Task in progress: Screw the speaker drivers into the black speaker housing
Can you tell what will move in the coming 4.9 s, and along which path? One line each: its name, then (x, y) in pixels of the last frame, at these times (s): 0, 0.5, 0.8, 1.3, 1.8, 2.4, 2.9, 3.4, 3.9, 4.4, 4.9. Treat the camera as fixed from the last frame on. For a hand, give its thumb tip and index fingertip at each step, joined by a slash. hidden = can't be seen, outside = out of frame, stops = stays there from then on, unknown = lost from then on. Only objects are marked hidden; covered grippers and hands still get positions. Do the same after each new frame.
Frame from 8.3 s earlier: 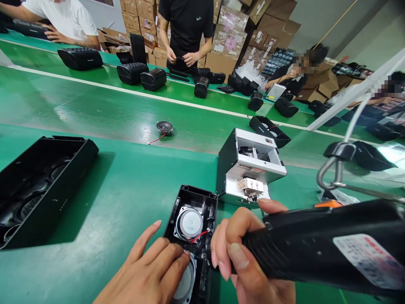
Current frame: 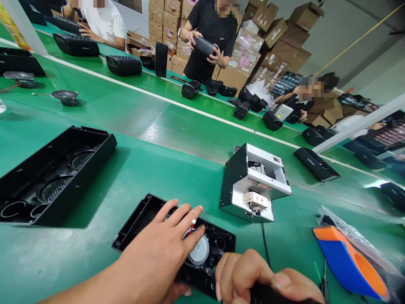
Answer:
black electric screwdriver: hidden hidden outside outside (356, 274) (322, 247) (327, 255) (404, 266) outside outside (352, 275)
black speaker housing: (176, 245) (182, 234) (188, 236) (198, 238) (198, 241) (198, 243) (201, 244) (199, 243) (196, 236) (198, 236) (200, 242)
round silver speaker driver: (197, 248) (197, 245) (196, 235) (196, 221) (197, 222) (197, 223) (199, 223) (197, 223) (195, 221) (196, 218) (199, 219)
round silver speaker driver: hidden hidden hidden (197, 260) (197, 270) (197, 274) (199, 273) (198, 271) (197, 259) (198, 261) (198, 270)
left hand: (195, 296)/(203, 231) (188, 214)/(202, 218) unknown

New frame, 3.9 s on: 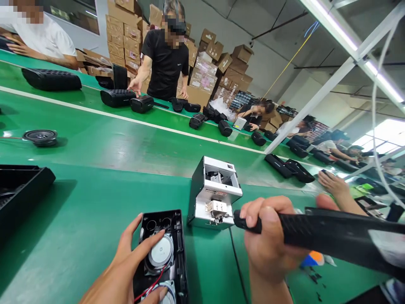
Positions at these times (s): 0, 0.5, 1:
black electric screwdriver: (326, 234) (291, 208) (261, 263)
round silver speaker driver: (163, 297) (163, 300) outside
left hand: (154, 275)/(160, 235) (154, 277)/(161, 230) (151, 292)/(162, 232)
right hand: (264, 205)/(307, 197) (245, 207)/(273, 191) (218, 246)/(244, 219)

